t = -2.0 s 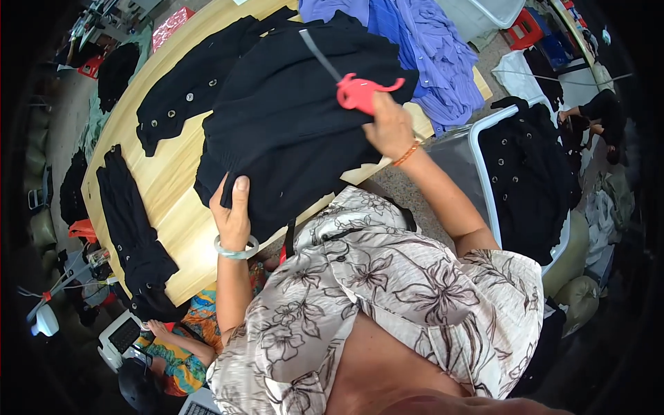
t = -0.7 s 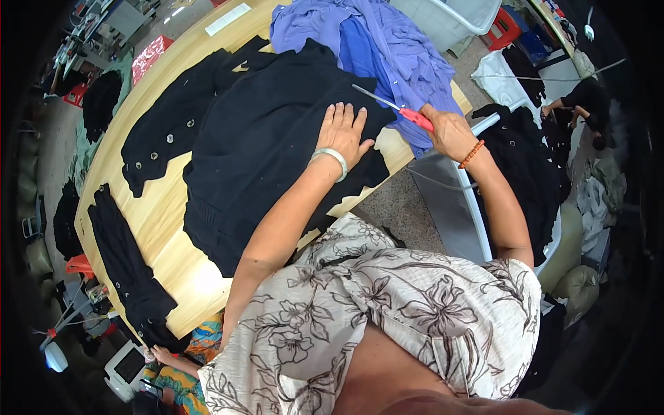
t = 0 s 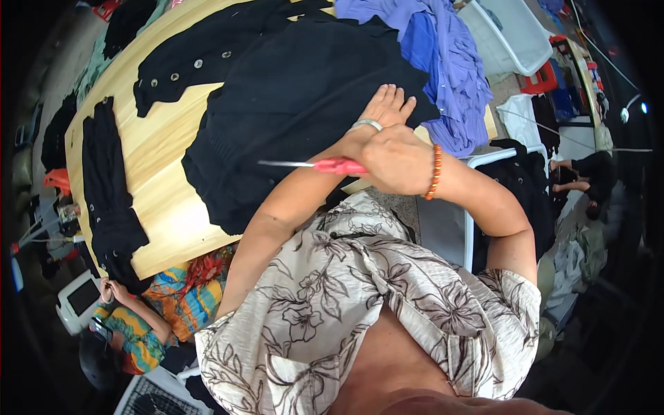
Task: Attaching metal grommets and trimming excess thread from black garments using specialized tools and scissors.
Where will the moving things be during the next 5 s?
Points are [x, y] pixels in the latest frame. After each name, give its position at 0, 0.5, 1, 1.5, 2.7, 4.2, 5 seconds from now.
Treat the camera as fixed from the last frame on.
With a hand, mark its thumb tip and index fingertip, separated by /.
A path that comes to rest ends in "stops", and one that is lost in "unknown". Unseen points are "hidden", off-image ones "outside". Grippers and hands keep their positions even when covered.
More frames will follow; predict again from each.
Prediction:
red air blow gun: [337, 166] [393, 147] [321, 180] [407, 49] [346, 0] [325, 21] [277, 32]
black buttoned cardigan: [296, 109] [296, 109] [296, 109] [310, 111] [296, 116] [295, 120] [288, 111]
left hand: [406, 129]/[411, 97] [317, 163]/[303, 127] [243, 165]/[234, 144] [193, 103]/[197, 105] [224, 55]/[217, 53] [239, 88]/[232, 109] [222, 107]/[235, 78]
right hand: [359, 171]/[356, 151] [404, 159]/[408, 142] [343, 182]/[345, 167] [398, 62]/[413, 65] [340, 26]/[358, 14] [323, 46]/[325, 40] [307, 53]/[300, 31]

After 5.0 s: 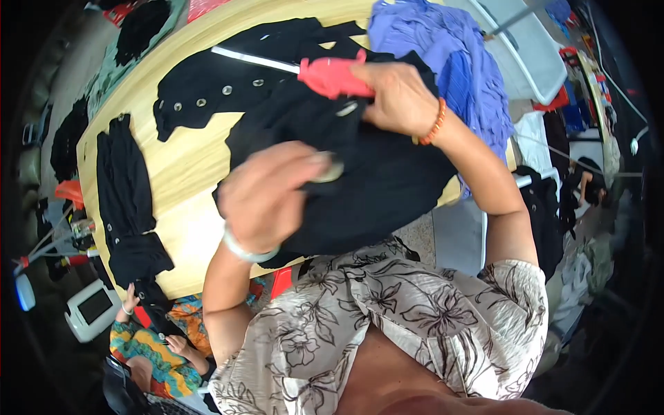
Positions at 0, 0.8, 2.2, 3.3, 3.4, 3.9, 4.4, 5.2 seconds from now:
red air blow gun: [332, 77] [472, 125] [472, 206] [438, 235] [442, 236] [443, 231] [446, 225] [444, 223]
black buttoned cardigan: [348, 171] [365, 157] [367, 158] [382, 158] [379, 154] [379, 155] [381, 157] [371, 159]
left hand: [289, 173]/[312, 153] [289, 225]/[286, 205] [311, 213]/[312, 205] [396, 171]/[390, 156] [400, 166]/[393, 150] [394, 166]/[396, 166] [380, 173]/[380, 175] [374, 174]/[374, 175]
right hand: [362, 104]/[358, 79] [463, 145]/[469, 128] [479, 207]/[481, 191] [443, 241]/[445, 229] [446, 240]/[449, 229] [449, 240]/[452, 226] [450, 232]/[453, 221] [451, 232]/[450, 218]

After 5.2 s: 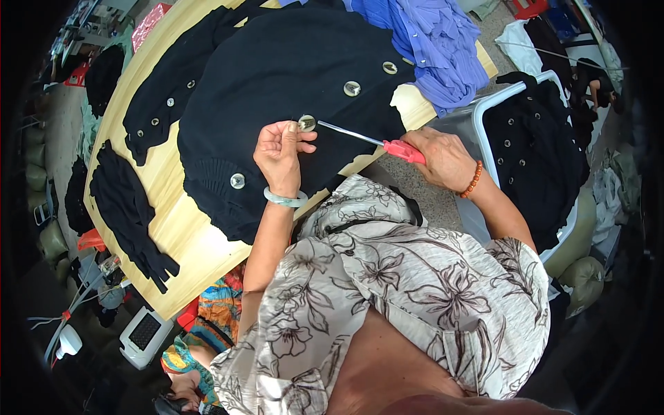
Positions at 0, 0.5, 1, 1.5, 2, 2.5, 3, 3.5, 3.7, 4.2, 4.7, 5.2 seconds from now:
red air blow gun: [402, 150] [396, 162] [417, 158] [425, 156] [428, 152] [421, 147] [413, 152] [430, 143] [467, 138] [447, 152] [435, 165] [430, 88]
black buttoned cardigan: [285, 109] [290, 100] [300, 88] [292, 94] [292, 95] [289, 96] [291, 97] [285, 100] [285, 95] [280, 93] [274, 98] [289, 106]
left hand: [292, 123]/[294, 124] [294, 127]/[293, 129] [333, 95]/[323, 84] [351, 93]/[341, 82] [338, 97]/[338, 95] [316, 101]/[315, 102] [323, 104]/[324, 104] [335, 48]/[343, 38] [400, 73]/[408, 49] [371, 122]/[384, 96] [356, 123]/[359, 92] [266, 167]/[260, 143]
right hand: [415, 159]/[407, 143] [408, 168]/[404, 155] [425, 164]/[422, 151] [434, 166]/[432, 152] [433, 160]/[432, 146] [433, 158]/[428, 142] [422, 162]/[422, 149] [437, 152]/[432, 134] [464, 149]/[462, 127] [451, 166]/[454, 156] [437, 179]/[443, 168] [416, 100]/[426, 75]

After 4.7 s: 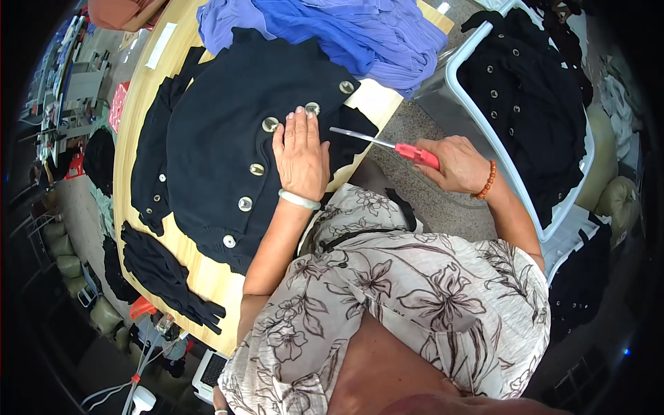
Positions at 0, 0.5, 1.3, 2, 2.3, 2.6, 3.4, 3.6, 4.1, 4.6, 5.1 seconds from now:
red air blow gun: [414, 154] [384, 75] [364, 59] [403, 44] [378, 72] [316, 183] [284, 296] [248, 310] [197, 252] [179, 264] [203, 263]
black buttoned cardigan: [249, 140] [266, 141] [265, 136] [263, 145] [248, 156] stops
left hand: [323, 142]/[313, 112] [259, 210]/[244, 193] [244, 250]/[240, 234] [252, 262]/[237, 249] [269, 270]/[258, 263] [296, 261]/[284, 258] [317, 269]/[305, 258] [266, 294]/[261, 285] [216, 254]/[212, 257] [194, 260]/[194, 258] [232, 258]/[226, 258]
right hand: [420, 168]/[423, 154] [374, 94]/[374, 64] [353, 80]/[356, 74] [391, 57]/[387, 49] [368, 89]/[364, 82] [319, 200]/[306, 195] [299, 294]/[268, 290] [286, 279]/[262, 275] [276, 235]/[261, 238] [241, 257]/[228, 258] [243, 258]/[236, 253]

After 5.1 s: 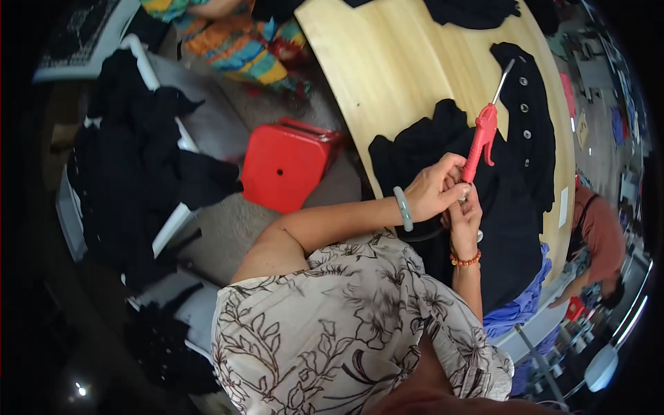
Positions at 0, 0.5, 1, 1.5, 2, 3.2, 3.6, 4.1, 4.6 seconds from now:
red air blow gun: [482, 137] [459, 138] [465, 141] [465, 141] [455, 143] [446, 36] outside outside [501, 13]
red plastic stool: [285, 166] [285, 166] [289, 166] [284, 207] [272, 231] hidden hidden hidden hidden
left hand: [462, 186]/[462, 165] [298, 176]/[282, 170] [302, 181]/[273, 161] [299, 232]/[263, 218] [277, 247]/[253, 241] [441, 8]/[434, 20] outside outside outside
right hand: [450, 191]/[454, 175] [449, 189]/[446, 178] [451, 194]/[448, 182] [454, 192]/[451, 179] [444, 190]/[442, 181] [431, 107]/[422, 94] outside [476, 5]/[476, 13] [474, 16]/[478, 19]

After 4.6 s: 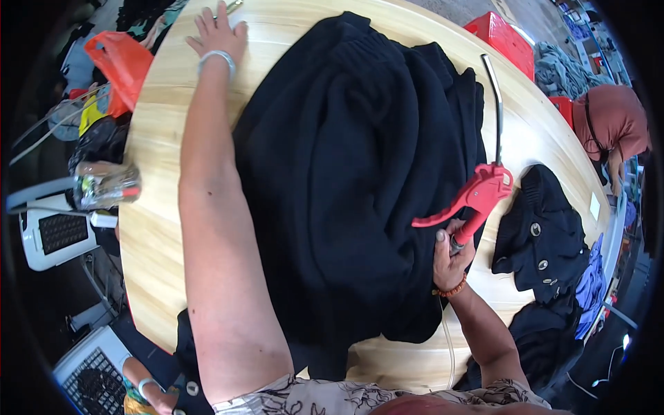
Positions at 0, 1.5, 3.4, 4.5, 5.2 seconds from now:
red air blow gun: [479, 197] outside [578, 378] hidden hidden
black buttoned cardigan: [539, 337] [539, 337] [539, 337] [539, 337] [523, 355]
metal thread snips: [228, 10] [439, 340] outside outside outside
left hand: [244, 21]/[220, 1] [408, 322]/[408, 314] outside/[506, 414] [516, 393]/[526, 393] [516, 397]/[516, 398]
right hand: [437, 231]/[444, 229] outside [497, 413]/[503, 407] [510, 407]/[508, 403] [511, 409]/[514, 401]

